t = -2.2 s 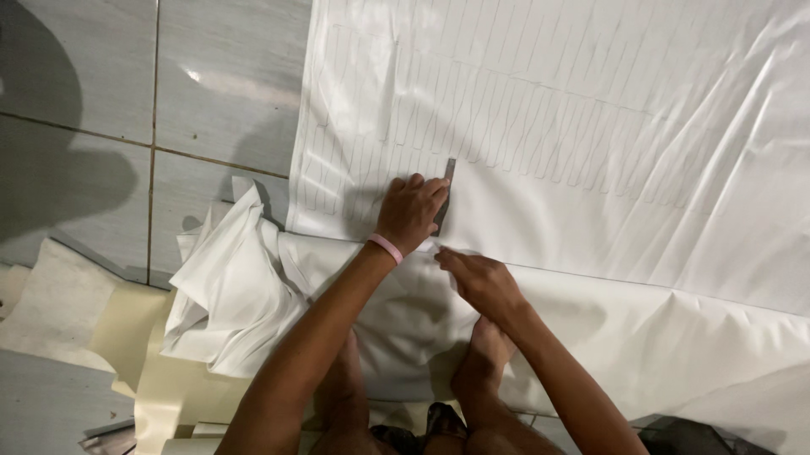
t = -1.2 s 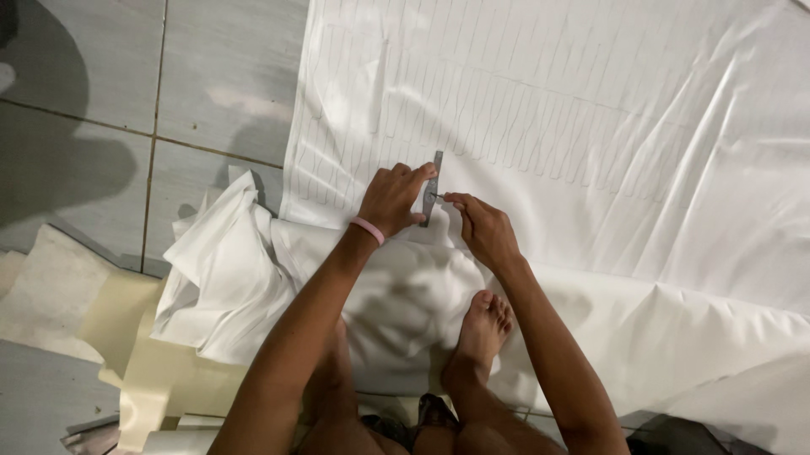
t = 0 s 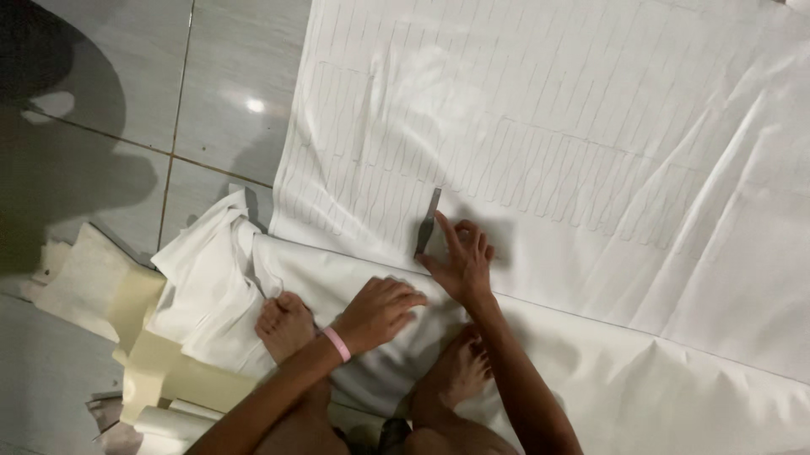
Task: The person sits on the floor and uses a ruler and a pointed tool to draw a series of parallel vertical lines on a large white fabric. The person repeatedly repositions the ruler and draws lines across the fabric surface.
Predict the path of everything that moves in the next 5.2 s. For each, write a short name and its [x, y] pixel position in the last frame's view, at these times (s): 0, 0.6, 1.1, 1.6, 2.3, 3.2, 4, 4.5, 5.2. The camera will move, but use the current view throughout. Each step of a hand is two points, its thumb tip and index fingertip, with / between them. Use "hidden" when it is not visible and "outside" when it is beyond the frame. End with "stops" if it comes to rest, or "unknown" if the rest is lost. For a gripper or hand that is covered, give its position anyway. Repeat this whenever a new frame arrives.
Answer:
gray metal template ruler: [428, 224] [432, 222] [441, 224] [450, 221] [447, 226] [440, 224] [439, 222] [454, 227] [455, 226]
thin pointed marking tool: hidden [500, 256] [509, 261] [423, 228] [451, 209] [428, 267] [445, 232] [482, 231] [487, 235]
left hand: [413, 318]/[423, 301] [418, 243]/[426, 205] [426, 249]/[437, 211] [446, 249]/[448, 240] [439, 244]/[460, 230] [431, 248]/[433, 228] [429, 247]/[443, 207] [443, 256]/[455, 211] [444, 253]/[456, 209]
right hand: [419, 264]/[439, 216] [423, 261]/[439, 215] [433, 264]/[451, 219] [449, 245]/[433, 226] [472, 218]/[454, 208] [450, 293]/[430, 276] [466, 248]/[455, 233] [515, 248]/[503, 239] [519, 251]/[509, 242]

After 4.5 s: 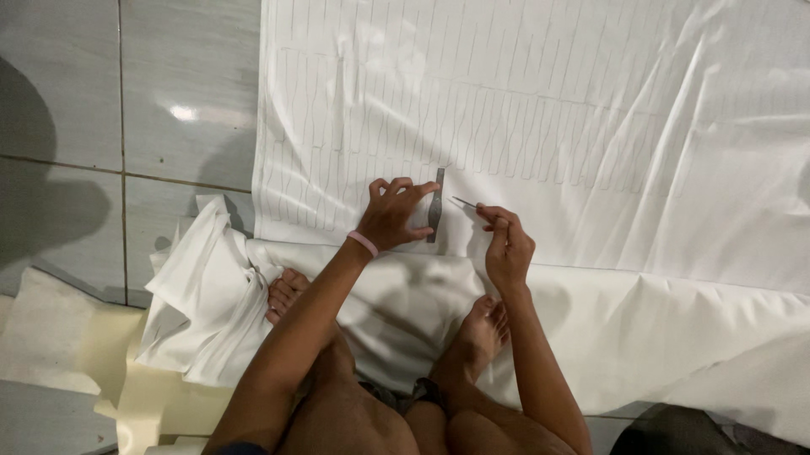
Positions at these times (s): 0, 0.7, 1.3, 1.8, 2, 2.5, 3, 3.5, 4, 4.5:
gray metal template ruler: [435, 205] [438, 203] [442, 198] [439, 203] [441, 189] [438, 205] [437, 203] [453, 207] stops
thin pointed marking tool: [466, 203] [471, 207] [461, 187] [452, 170] [453, 170] [438, 247] [446, 215] [480, 205] [483, 208] hidden
left hand: [429, 236]/[435, 189] [431, 233]/[437, 186] [447, 232]/[453, 208] [450, 219]/[456, 195] [447, 214]/[447, 202] [430, 230]/[433, 203] [433, 230]/[438, 189] [446, 236]/[455, 194] [444, 235]/[452, 193] [466, 226]/[473, 207]
right hand: [501, 215]/[488, 208] [505, 217]/[493, 210] [439, 234]/[430, 227] [473, 177]/[459, 169] [477, 177]/[465, 170] [459, 261]/[445, 252] [469, 226]/[457, 214] [511, 218]/[497, 208] [514, 220]/[501, 212] [481, 213]/[467, 205]

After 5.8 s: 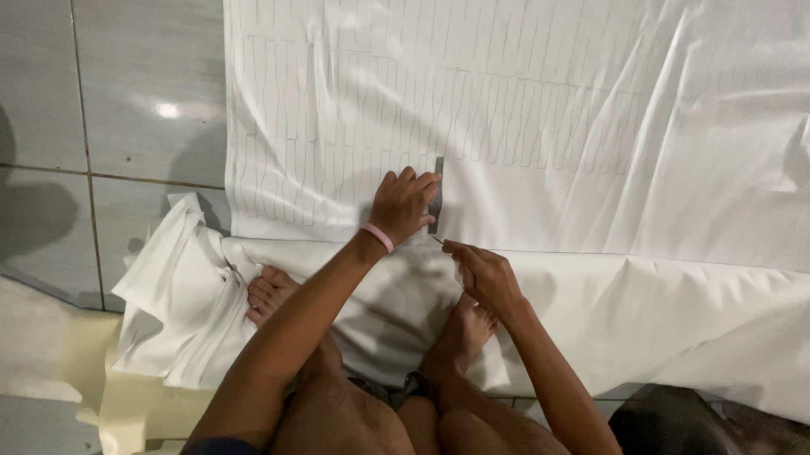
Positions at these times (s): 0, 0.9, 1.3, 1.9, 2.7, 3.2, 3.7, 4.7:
thin pointed marking tool: [438, 239] [449, 200] [463, 206] [477, 208] [468, 178] [463, 158] [460, 214] [459, 204]
left hand: [430, 222]/[429, 196] [431, 226]/[437, 184] [445, 226]/[452, 186] [442, 227]/[449, 188] [460, 214]/[458, 205] [452, 210]/[466, 190] [443, 225]/[445, 191] [441, 224]/[446, 191]
right hand: [461, 261]/[445, 248] [476, 215]/[463, 201] [496, 215]/[483, 208] [511, 218]/[498, 211] [452, 221]/[444, 215] [483, 166]/[471, 159] [472, 229]/[460, 217] [484, 220]/[471, 207]

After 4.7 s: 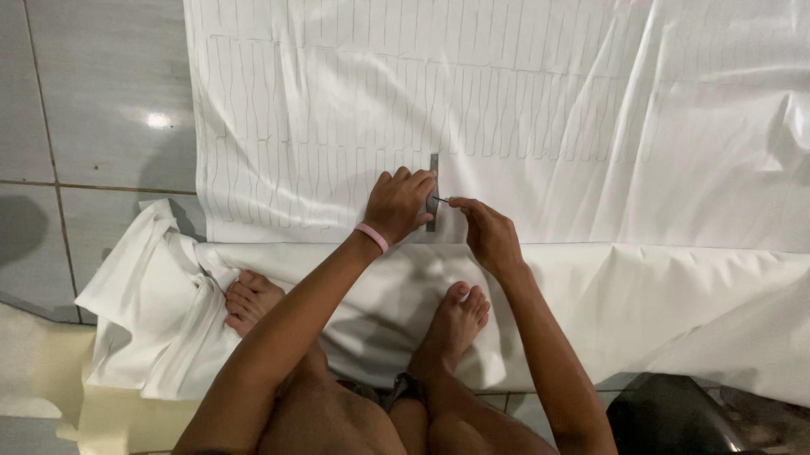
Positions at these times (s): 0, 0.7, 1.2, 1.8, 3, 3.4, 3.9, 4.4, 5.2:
gray metal template ruler: [433, 193] [443, 194] [442, 195] [445, 177] [443, 197] stops
thin pointed marking tool: [443, 200] [516, 215] [518, 214] [519, 216] [521, 209] [503, 194] [481, 173] [456, 152] [471, 167]
left hand: [427, 220]/[429, 187] [397, 203]/[406, 180] [399, 226]/[405, 202] [445, 210]/[446, 191] [434, 229]/[438, 184] [446, 225]/[458, 204] [444, 221]/[460, 199] [442, 222]/[466, 190] [441, 230]/[442, 194]
right hand: [469, 215]/[456, 202] [440, 239]/[448, 184] [441, 241]/[447, 188] [453, 221]/[466, 174] [446, 241]/[449, 189] [476, 189]/[466, 173] [468, 238]/[450, 234] [476, 165]/[464, 154] [490, 187]/[480, 176]

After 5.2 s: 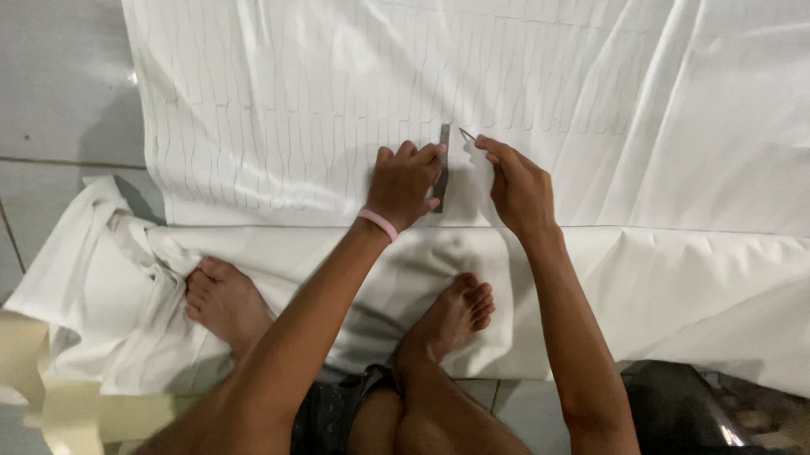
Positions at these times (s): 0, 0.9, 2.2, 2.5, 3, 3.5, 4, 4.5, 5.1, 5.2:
gray metal template ruler: [442, 169] [439, 168] [454, 171] [455, 172] [457, 168] [453, 171] [456, 173] [456, 172] [460, 176] [469, 176]
thin pointed marking tool: [470, 136] [455, 196] [492, 174] [493, 174] [482, 153] [470, 131] [466, 193] [466, 206] [481, 177] [497, 173]
left hand: [435, 206]/[437, 167] [433, 203]/[439, 156] [446, 210]/[452, 161] [446, 208]/[452, 158] [462, 195]/[478, 168] [458, 199]/[476, 165] [445, 203]/[445, 182] [448, 202]/[454, 166] [451, 211]/[462, 168] [460, 212]/[473, 166]
right hand: [489, 160]/[478, 147] [486, 215]/[466, 197] [525, 184]/[514, 177] [524, 184]/[511, 177] [458, 212]/[455, 209] [487, 134]/[480, 129] [481, 221]/[466, 204] [495, 220]/[477, 205] [515, 187]/[500, 175] [535, 180]/[519, 174]

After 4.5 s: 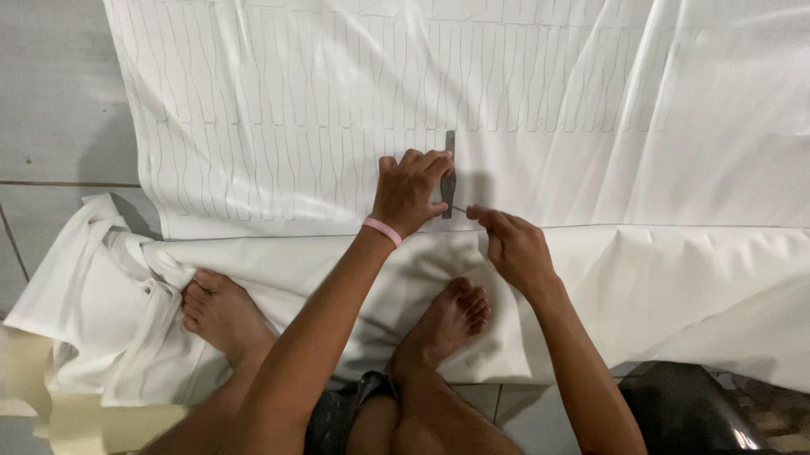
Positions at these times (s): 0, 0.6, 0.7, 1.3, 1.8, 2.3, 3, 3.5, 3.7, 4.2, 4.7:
gray metal template ruler: [449, 176] [454, 180] [463, 179] [463, 179] [463, 180] [466, 175] [465, 163] [465, 179] [464, 179] [463, 179] [480, 182]
thin pointed marking tool: [461, 210] [473, 180] [489, 175] [505, 177] [509, 159] [497, 151] [481, 140] [468, 226] [478, 209] [480, 185] [519, 185]
left hand: [444, 206]/[447, 170] [447, 215]/[456, 171] [456, 216]/[466, 169] [457, 216]/[463, 165] [452, 206]/[460, 167] [456, 205]/[474, 177] [465, 198]/[469, 175] [458, 209]/[457, 187] [458, 212]/[450, 199] [457, 216]/[457, 182] [472, 219]/[479, 170]
right hand: [490, 222]/[471, 208] [508, 188]/[493, 177] [527, 181]/[511, 175] [543, 181]/[529, 179] [546, 168]/[530, 162] [469, 212]/[462, 211] [499, 153]/[488, 150] [493, 242]/[483, 237] [508, 227]/[490, 213] [511, 205]/[495, 190] [550, 204]/[540, 197]

